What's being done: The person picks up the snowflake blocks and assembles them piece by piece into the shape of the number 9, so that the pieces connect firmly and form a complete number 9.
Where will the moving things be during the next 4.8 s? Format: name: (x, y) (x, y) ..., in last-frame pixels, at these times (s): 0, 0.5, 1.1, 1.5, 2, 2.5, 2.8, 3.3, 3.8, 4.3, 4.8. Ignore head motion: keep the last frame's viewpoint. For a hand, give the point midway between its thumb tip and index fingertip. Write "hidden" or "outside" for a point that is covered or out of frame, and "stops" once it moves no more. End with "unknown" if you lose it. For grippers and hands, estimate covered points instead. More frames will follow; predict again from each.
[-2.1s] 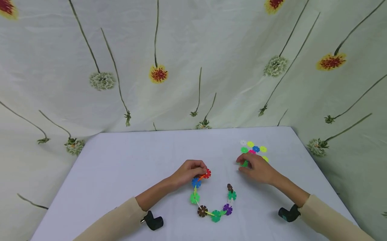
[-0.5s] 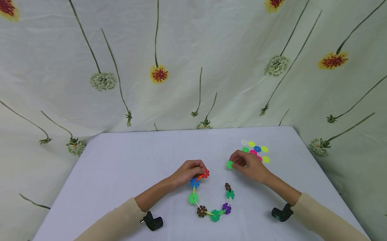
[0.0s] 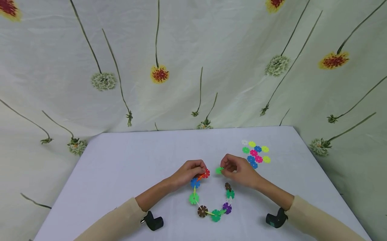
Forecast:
green snowflake block: (219, 171) (213, 174) (212, 176) stops
blue snowflake block: (251, 159) (251, 159) (251, 159) (251, 159) (251, 159) (250, 159) (250, 158) (245, 159) (229, 166) (220, 174) (216, 175)
right hand: (213, 170) (206, 174) (206, 178) (207, 178) (234, 160) (243, 157) (242, 157) (237, 157) (222, 164) (214, 170) (211, 172)

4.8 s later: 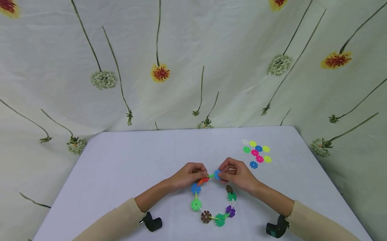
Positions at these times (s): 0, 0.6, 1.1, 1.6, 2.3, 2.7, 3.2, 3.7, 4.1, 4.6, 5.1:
green snowflake block: (212, 177) (213, 178) (214, 180) (208, 179) (204, 181) (205, 181) (206, 184) (207, 185) (207, 185) (204, 180) (203, 180)
blue snowflake block: (218, 175) (219, 176) (220, 178) (215, 176) (210, 177) (211, 178) (213, 181) (213, 182) (213, 182) (210, 177) (208, 178)
left hand: (199, 176) (201, 177) (204, 178) (204, 174) (202, 175) (202, 176) (205, 178) (206, 179) (206, 180) (203, 175) (200, 175)
right hand: (212, 172) (213, 174) (213, 175) (209, 172) (220, 188) (217, 188) (213, 186) (213, 187) (213, 186) (221, 176) (239, 151)

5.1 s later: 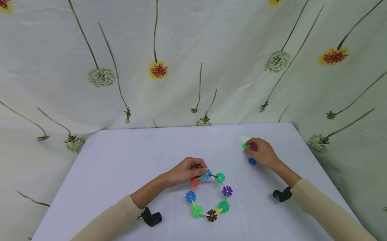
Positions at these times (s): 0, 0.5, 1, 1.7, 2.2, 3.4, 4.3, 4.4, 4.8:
green snowflake block: (245, 146) (245, 145) (241, 146) (229, 156) (221, 163) (213, 176) stops
right hand: (238, 148) (237, 145) (235, 144) (221, 154) (213, 162) (208, 177) (210, 177) (211, 176) (230, 164)

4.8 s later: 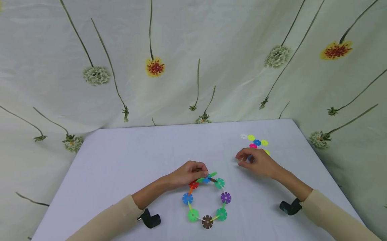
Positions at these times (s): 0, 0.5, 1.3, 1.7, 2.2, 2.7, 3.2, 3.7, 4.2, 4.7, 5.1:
green snowflake block: (200, 181) (199, 180) (199, 181) (199, 182) (200, 182) (200, 182) (200, 183) (201, 183) (201, 188) (197, 191) (194, 190)
blue snowflake block: (206, 179) (205, 180) (205, 180) (205, 180) (206, 181) (206, 181) (206, 182) (207, 182) (208, 186) (203, 186) (200, 185)
green snowflake block: (212, 175) (212, 174) (211, 175) (211, 176) (212, 176) (212, 177) (212, 177) (212, 177) (213, 180) (209, 180) (205, 179)
blue snowflake block: (251, 159) (252, 158) (247, 160) (235, 163) (223, 171) (218, 174) (218, 174) (219, 174) (218, 177) (214, 177) (210, 175)
right hand: (229, 162) (244, 158) (239, 157) (227, 160) (217, 167) (211, 171) (211, 170) (212, 171) (211, 173) (210, 170) (229, 162)

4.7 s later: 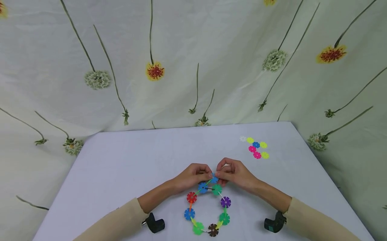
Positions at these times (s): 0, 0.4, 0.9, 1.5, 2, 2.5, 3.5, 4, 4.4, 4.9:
multicolored snowflake block assembly: (208, 208) (205, 208) (205, 208) (205, 209) (205, 209) (205, 210) (206, 211) (207, 213) (202, 212) (201, 212)
green snowflake block: (197, 193) (194, 192) (193, 193) (193, 194) (194, 194) (193, 195) (195, 195) (195, 197) (190, 197) (189, 197)
blue snowflake block: (203, 188) (200, 187) (199, 188) (199, 188) (199, 189) (199, 190) (201, 190) (200, 193) (196, 192) (194, 192)
green snowflake block: (209, 182) (205, 181) (204, 182) (204, 182) (204, 183) (205, 184) (206, 185) (205, 187) (201, 186) (200, 186)
blue snowflake block: (214, 179) (210, 177) (209, 177) (209, 178) (210, 178) (210, 180) (213, 182) (211, 182) (206, 182) (205, 181)
pink snowflake block: (257, 155) (257, 155) (257, 154) (243, 156) (224, 167) (215, 173) (217, 177) (215, 176) (210, 176) (209, 176)
left hand: (204, 177) (201, 177) (199, 177) (199, 177) (200, 178) (200, 178) (204, 179) (202, 179) (197, 179) (196, 179)
right hand: (209, 172) (228, 164) (249, 154) (237, 155) (217, 166) (209, 172) (210, 177) (214, 172) (237, 151) (244, 148)

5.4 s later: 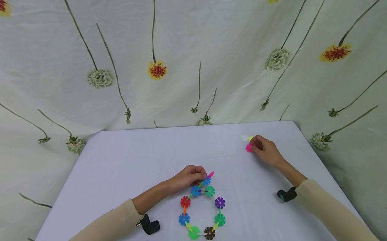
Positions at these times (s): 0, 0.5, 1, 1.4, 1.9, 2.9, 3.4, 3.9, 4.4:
pink snowflake block: (249, 148) (231, 160) (220, 169) (218, 172) (215, 171) (212, 172) stops
white snowflake block: (244, 138) (244, 138) (244, 138) (244, 138) (244, 138) (245, 137) (245, 137) (239, 137) (229, 149)
left hand: (197, 179) (199, 178) (199, 179) (201, 180) (203, 174) stops
right hand: (243, 146) (223, 156) (212, 165) (210, 169) (208, 167) (234, 143) (238, 136) (234, 135) (223, 147)

